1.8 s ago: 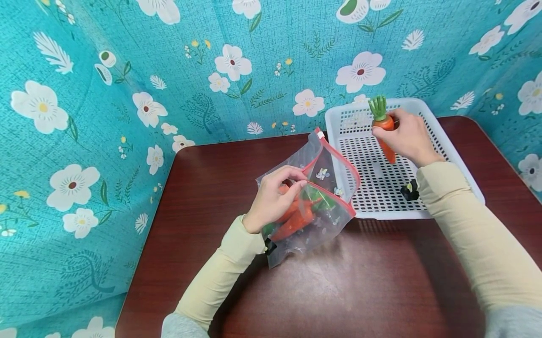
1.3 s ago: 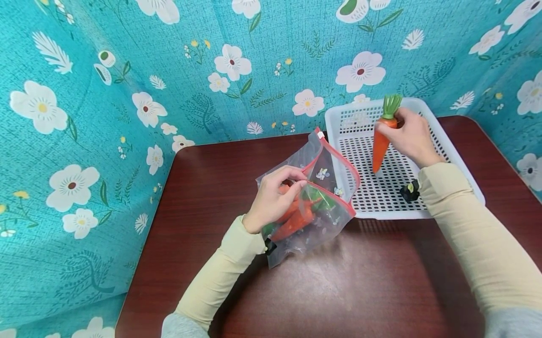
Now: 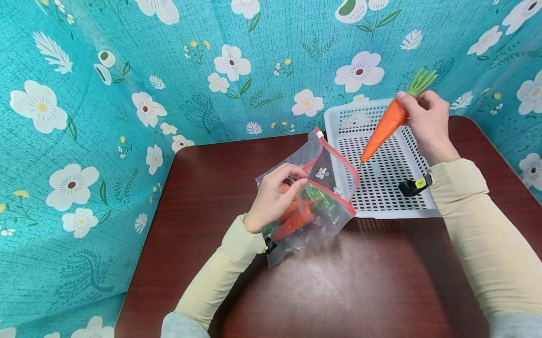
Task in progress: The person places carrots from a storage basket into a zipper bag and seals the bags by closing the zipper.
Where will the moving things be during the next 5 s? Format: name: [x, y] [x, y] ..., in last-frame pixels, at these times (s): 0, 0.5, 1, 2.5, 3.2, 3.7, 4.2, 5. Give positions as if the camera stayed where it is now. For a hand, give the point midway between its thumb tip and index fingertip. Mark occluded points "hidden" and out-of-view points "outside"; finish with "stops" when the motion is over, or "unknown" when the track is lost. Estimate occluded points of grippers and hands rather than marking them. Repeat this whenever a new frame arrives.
orange carrot with green stalks: [390, 121] [387, 119] [373, 124] [342, 159] [336, 173] [334, 176] [301, 228] [298, 229]
right hand: [406, 99] [405, 96] [387, 98] [349, 141] [344, 150] [343, 155] [347, 147] [346, 163]

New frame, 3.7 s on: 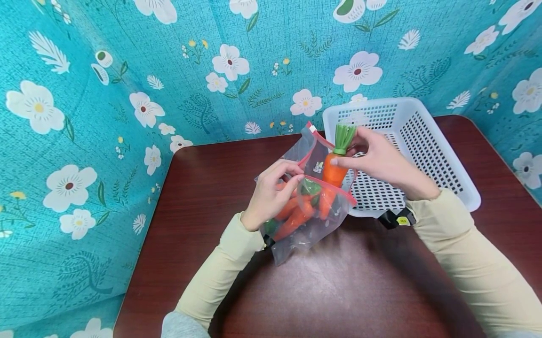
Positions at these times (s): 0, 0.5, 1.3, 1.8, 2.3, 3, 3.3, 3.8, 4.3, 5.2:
clear zipper bag with red seal: [307, 199] [309, 197] [308, 199] [307, 201] [307, 203] [295, 209] [291, 213] [269, 197] [262, 165] [265, 171]
orange carrot with green stalks: [333, 176] [300, 228] [297, 229] [294, 230] [290, 232] [281, 237] [280, 243] [273, 236] [277, 186] [283, 191]
left hand: [308, 178] [308, 174] [307, 175] [314, 175] [321, 182] [276, 146] [264, 140] [223, 133] [204, 140] [204, 155]
right hand: [341, 154] [346, 146] [345, 162] [338, 168] [325, 163] [307, 172] [296, 177] [318, 184] [317, 130] [284, 136]

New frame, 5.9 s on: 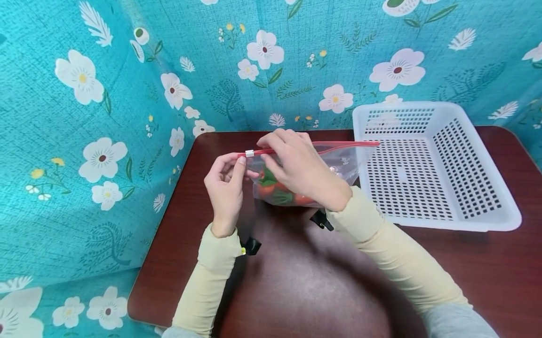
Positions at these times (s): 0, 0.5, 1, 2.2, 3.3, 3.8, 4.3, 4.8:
clear zipper bag with red seal: [300, 174] [311, 172] [311, 172] [312, 171] [302, 174] [299, 174] [297, 173] [295, 171]
left hand: [248, 156] [252, 159] [251, 159] [244, 160] [241, 159] [239, 157] [236, 156] [232, 157]
right hand: [265, 151] [252, 159] [254, 158] [254, 159] [271, 154] [278, 152] [288, 148] [300, 143]

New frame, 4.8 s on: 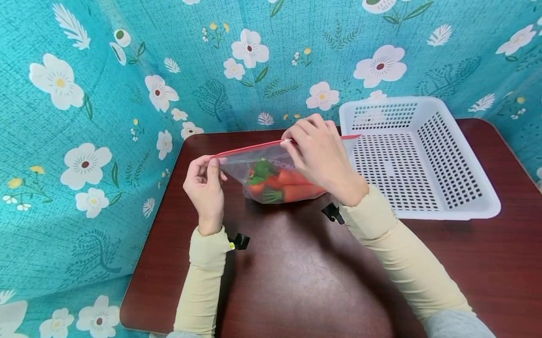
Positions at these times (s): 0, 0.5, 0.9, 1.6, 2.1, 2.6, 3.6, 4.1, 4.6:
clear zipper bag with red seal: [284, 170] [285, 170] [285, 170] [285, 169] [285, 168] [285, 169] [289, 169] [282, 171] [268, 176]
orange carrot with green stalks: [294, 192] [295, 192] [295, 192] [296, 193] [295, 193] [295, 192] [298, 193] [289, 197] [283, 218]
left hand: [221, 158] [220, 157] [219, 157] [219, 157] [218, 157] [217, 156] [252, 173] [239, 169] [222, 171]
right hand: [288, 141] [299, 138] [307, 137] [319, 134] [330, 132] [344, 130] [352, 131] [333, 163] [318, 175]

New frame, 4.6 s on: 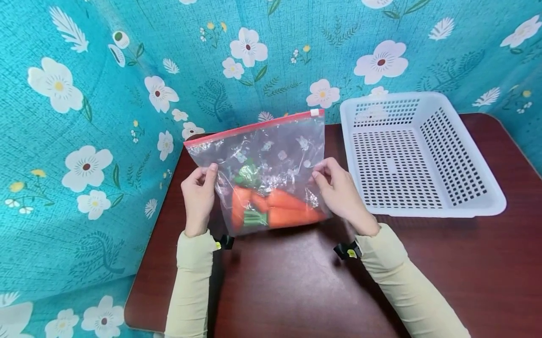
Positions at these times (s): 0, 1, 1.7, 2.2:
clear zipper bag with red seal: [268, 176] [281, 187] [283, 183] [281, 181]
orange carrot with green stalks: [284, 218] [290, 204] [293, 199] [292, 197]
left hand: [222, 171] [242, 196] stops
right hand: [319, 173] [326, 190] [329, 185] [329, 180]

